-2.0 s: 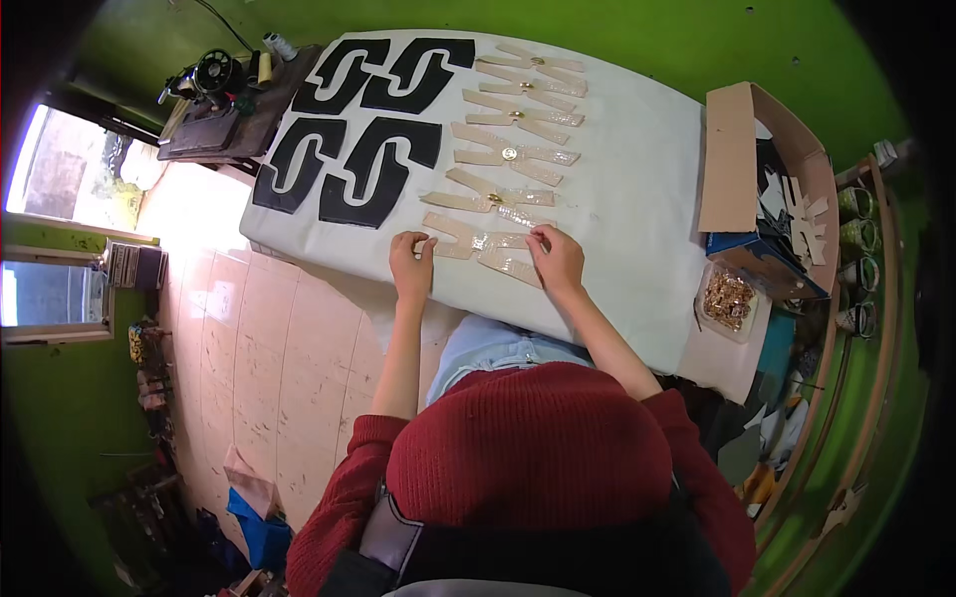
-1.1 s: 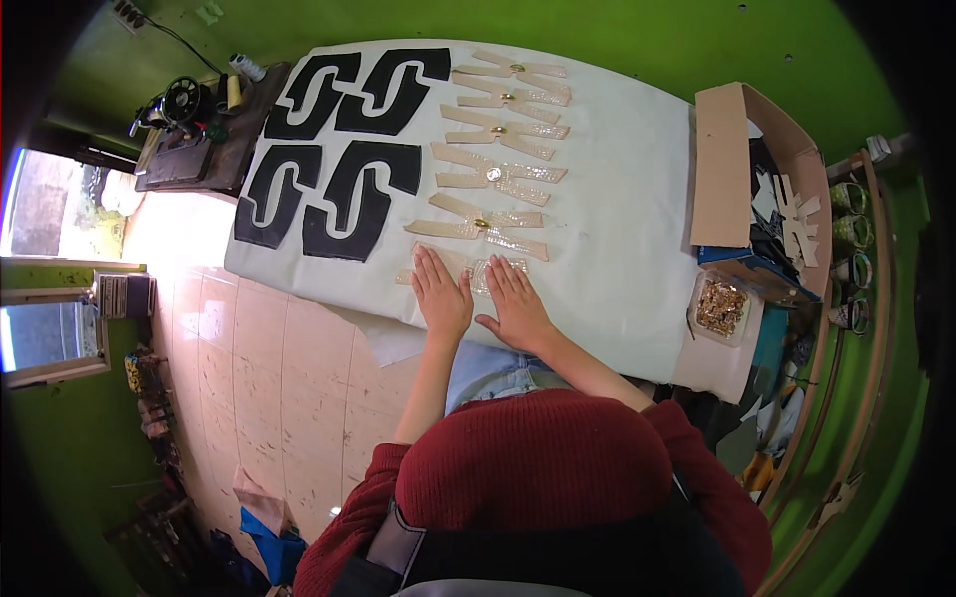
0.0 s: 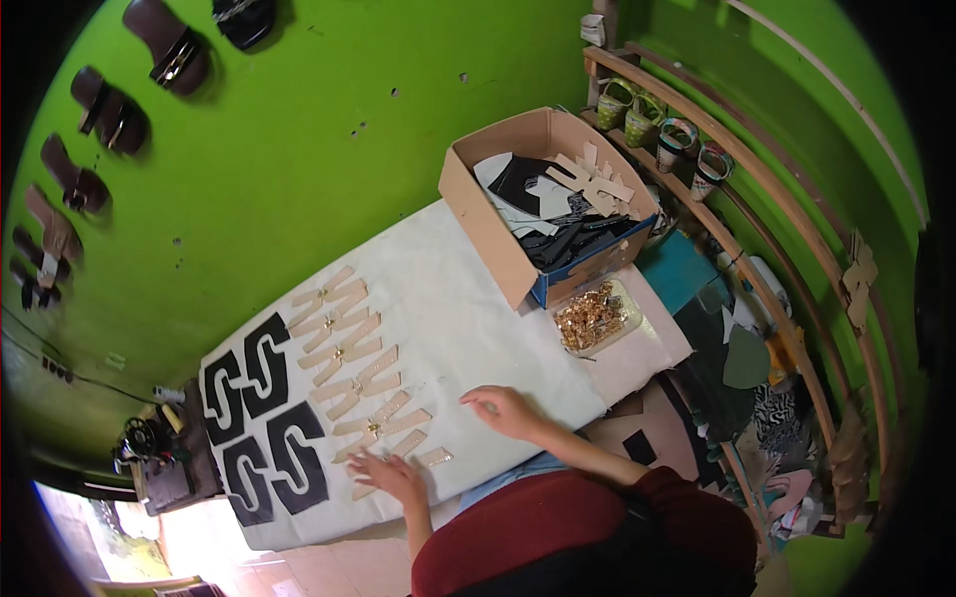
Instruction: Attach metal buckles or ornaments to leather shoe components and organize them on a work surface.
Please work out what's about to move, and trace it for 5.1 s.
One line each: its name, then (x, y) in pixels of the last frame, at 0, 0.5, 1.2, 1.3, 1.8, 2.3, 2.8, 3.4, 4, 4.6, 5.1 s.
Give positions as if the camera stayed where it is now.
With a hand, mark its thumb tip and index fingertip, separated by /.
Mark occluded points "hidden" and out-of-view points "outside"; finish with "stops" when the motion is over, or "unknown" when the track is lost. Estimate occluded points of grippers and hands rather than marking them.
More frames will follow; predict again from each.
glossy beige X-shaped leather strap: (592, 181) (592, 181) (580, 178) (576, 174) (525, 308) (507, 393) stops
left hand: (390, 455)/(356, 450) (555, 303)/(536, 272) (606, 264)/(572, 237) (608, 265)/(573, 236) (465, 382)/(441, 336) (495, 423)/(464, 422) (569, 353)/(556, 334) (569, 354)/(555, 329) (567, 333)/(570, 317) (602, 344)/(596, 326) (588, 341)/(578, 306)
right hand: (473, 407)/(463, 402) (567, 218)/(559, 216) (582, 202)/(577, 197) (582, 200)/(577, 196) (558, 312)/(539, 307) (553, 393)/(538, 395) (595, 314)/(590, 306) (598, 319)/(586, 295) (617, 329)/(608, 312) (621, 312)/(608, 311) (595, 315)/(590, 303)

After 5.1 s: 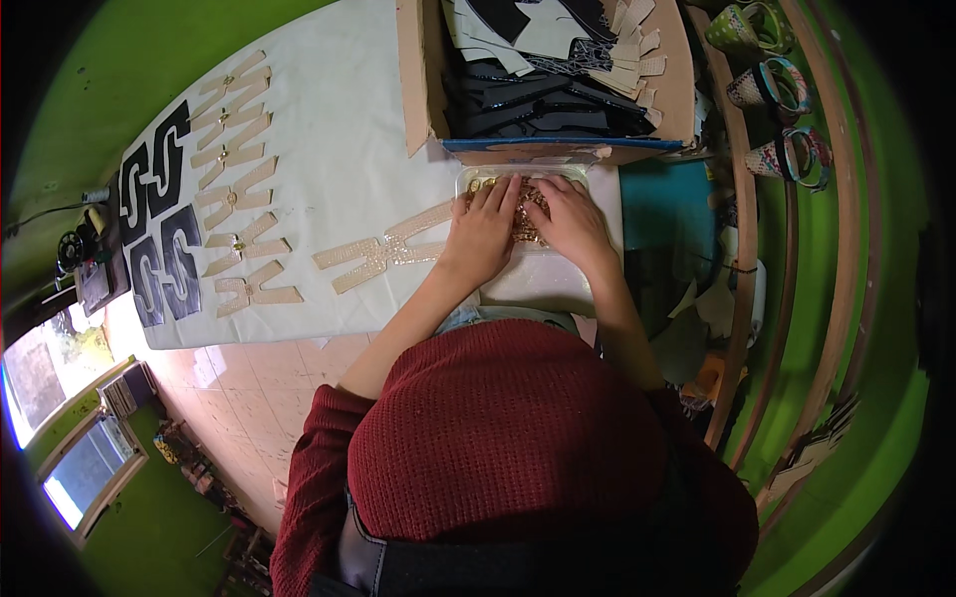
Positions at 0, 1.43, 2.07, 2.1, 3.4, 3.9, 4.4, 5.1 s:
left hand: (508, 229)/(516, 181) (500, 233)/(493, 190) (500, 226)/(491, 183) (500, 224)/(490, 182) (506, 217)/(499, 187) (517, 198)/(518, 185) (497, 214)/(496, 194) (518, 247)/(529, 223)
right hand: (534, 202)/(538, 183) (523, 197)/(526, 178) (536, 206)/(528, 195) (538, 205)/(529, 196) (544, 193)/(541, 181) (544, 200)/(541, 187) (537, 204)/(533, 189) (574, 193)/(565, 181)

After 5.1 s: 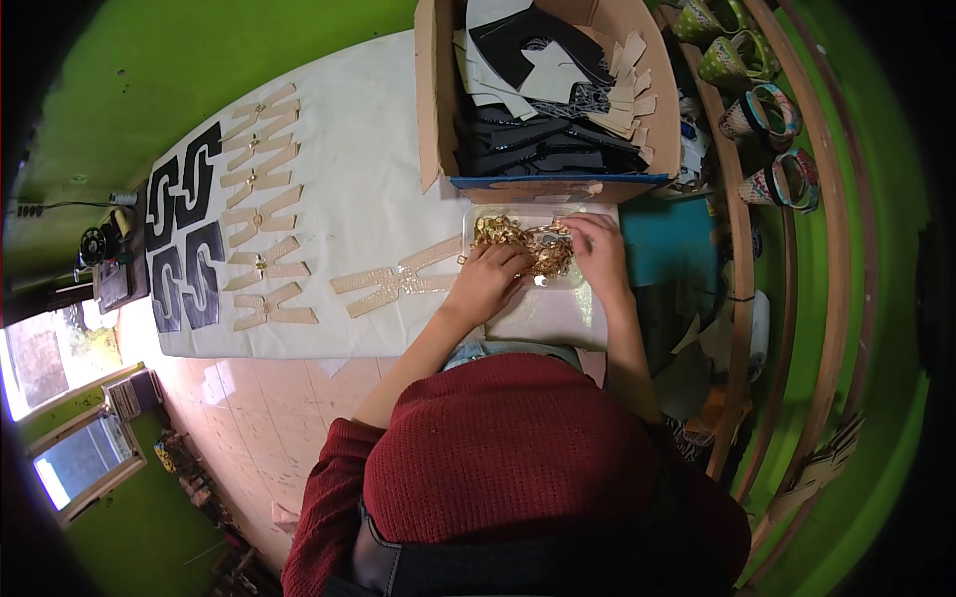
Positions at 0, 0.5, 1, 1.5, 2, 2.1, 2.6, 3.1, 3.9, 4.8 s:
left hand: (522, 281)/(532, 259) (551, 275)/(568, 242) (515, 255)/(521, 232) (492, 250)/(507, 232) (483, 253)/(502, 237) (484, 253)/(503, 239) (502, 251)/(511, 233) (522, 255)/(527, 235) (519, 273)/(526, 239) (516, 270)/(521, 262)
right hand: (576, 230)/(567, 219) (577, 237)/(571, 225) (569, 252)/(571, 237) (553, 230)/(555, 223) (534, 259)/(536, 250) (536, 256)/(539, 249) (545, 248)/(546, 244) (540, 249)/(535, 234) (554, 253)/(550, 233) (549, 262)/(541, 251)

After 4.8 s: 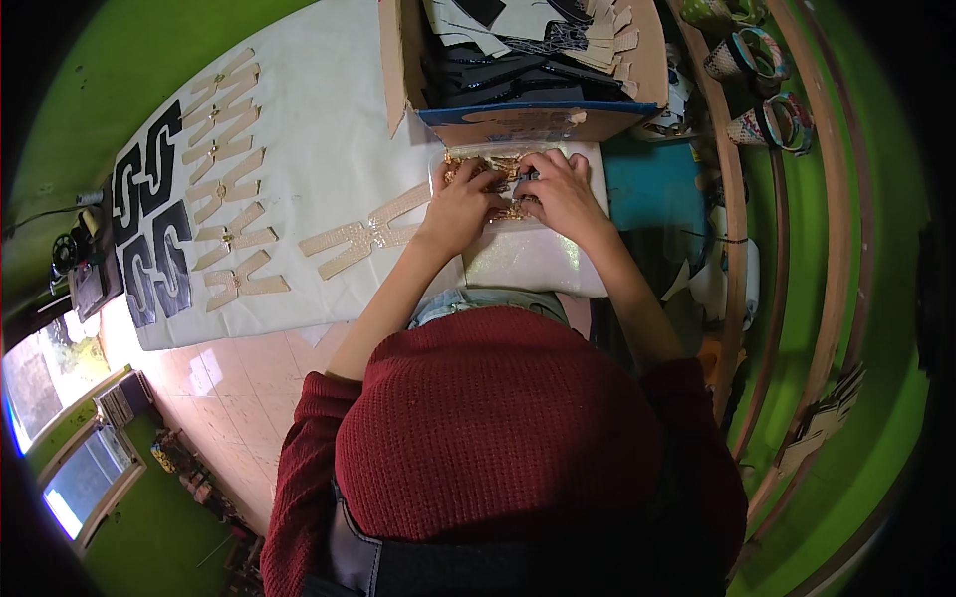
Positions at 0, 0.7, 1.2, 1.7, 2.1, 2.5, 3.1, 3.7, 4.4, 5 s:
left hand: (495, 215)/(501, 206) (510, 189)/(501, 174) (486, 172)/(486, 169) (492, 182)/(492, 172) (489, 181)/(489, 171) (505, 191)/(506, 169) (505, 194)/(511, 182) (497, 184)/(498, 176) stops
right hand: (530, 205)/(521, 194) (522, 182)/(517, 170) (536, 165)/(528, 152) (525, 197)/(520, 190) (533, 189)/(533, 182) (536, 189)/(532, 185) (520, 187)/(510, 177) (515, 175)/(510, 162) (508, 190)/(507, 162) (514, 188)/(510, 168)

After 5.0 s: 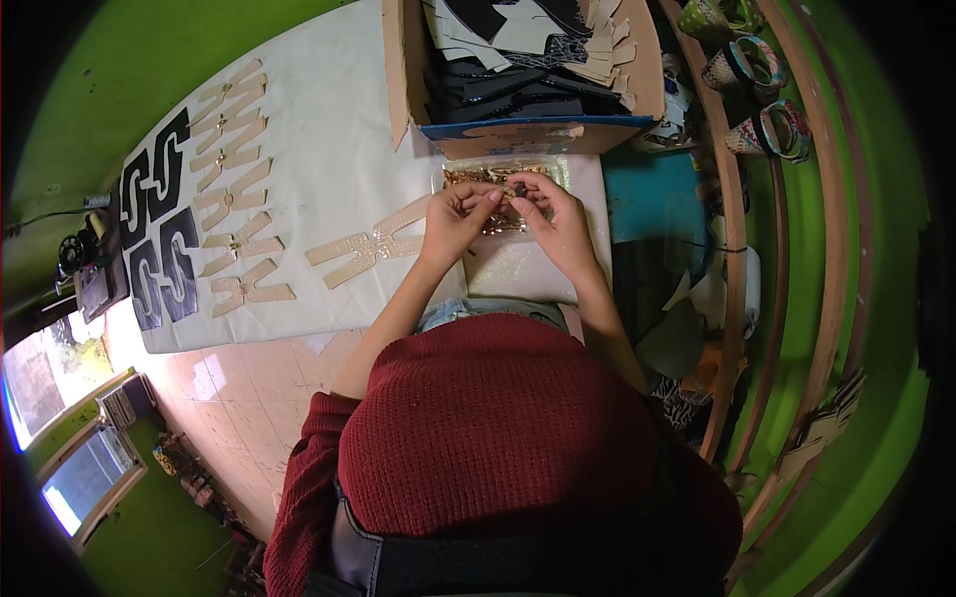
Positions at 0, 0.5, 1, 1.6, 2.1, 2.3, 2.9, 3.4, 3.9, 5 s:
small gold ornament: (505, 191) (497, 190) (489, 188) (461, 207) (382, 256) (362, 263) (344, 252) (337, 239) (337, 240) (319, 237)
left hand: (497, 194)/(502, 191) (484, 189)/(487, 185) (476, 190)/(479, 184) (452, 208)/(463, 203) (373, 254)/(380, 244) (354, 259)/(359, 243) (338, 253)/(323, 199) (330, 239)/(320, 191) (330, 239)/(315, 197) (320, 236)/(296, 206)
right hand: (515, 201)/(511, 182) (543, 193)/(523, 171) (525, 197)/(525, 181) (468, 217)/(459, 195) (387, 272)/(382, 248) (363, 274)/(363, 251) (342, 271)/(331, 242) (335, 256)/(330, 226) (336, 256)/(337, 227) (321, 253)/(318, 234)

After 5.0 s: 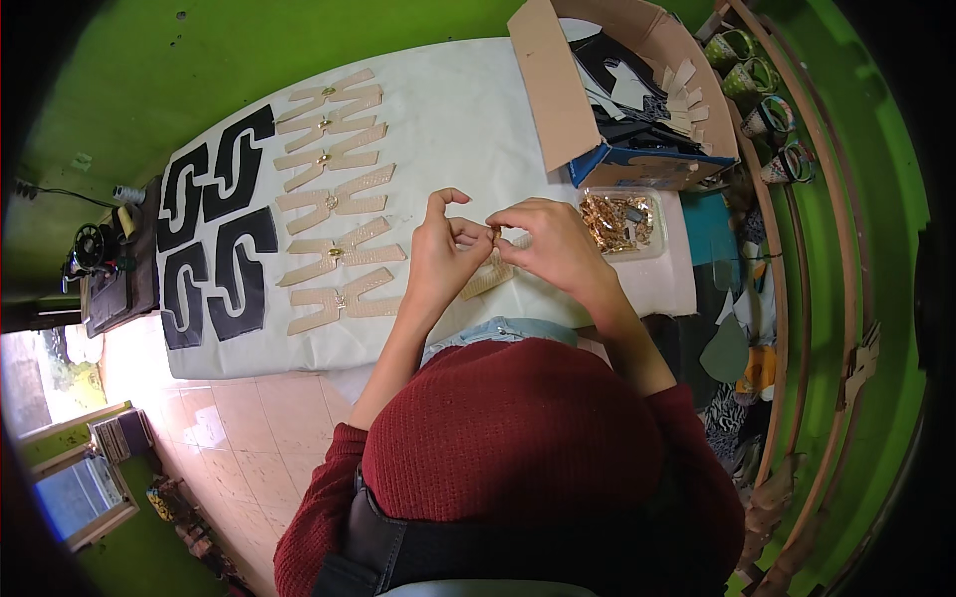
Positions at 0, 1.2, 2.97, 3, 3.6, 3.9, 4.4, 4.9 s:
small gold ornament: (494, 233) (500, 236) (504, 266) stops
left hand: (490, 234)/(463, 202) (490, 232)/(474, 202) (505, 278)/(507, 256) (504, 277)/(507, 256) (500, 275)/(504, 257) (499, 275)/(505, 255) (499, 275)/(503, 253) (509, 272)/(504, 261)
right hand: (503, 247)/(497, 228) (518, 249)/(513, 207) (516, 268)/(517, 261) (516, 267)/(517, 260) (517, 269)/(523, 262) (514, 270)/(520, 264) (515, 266)/(521, 259) (522, 259)/(524, 241)

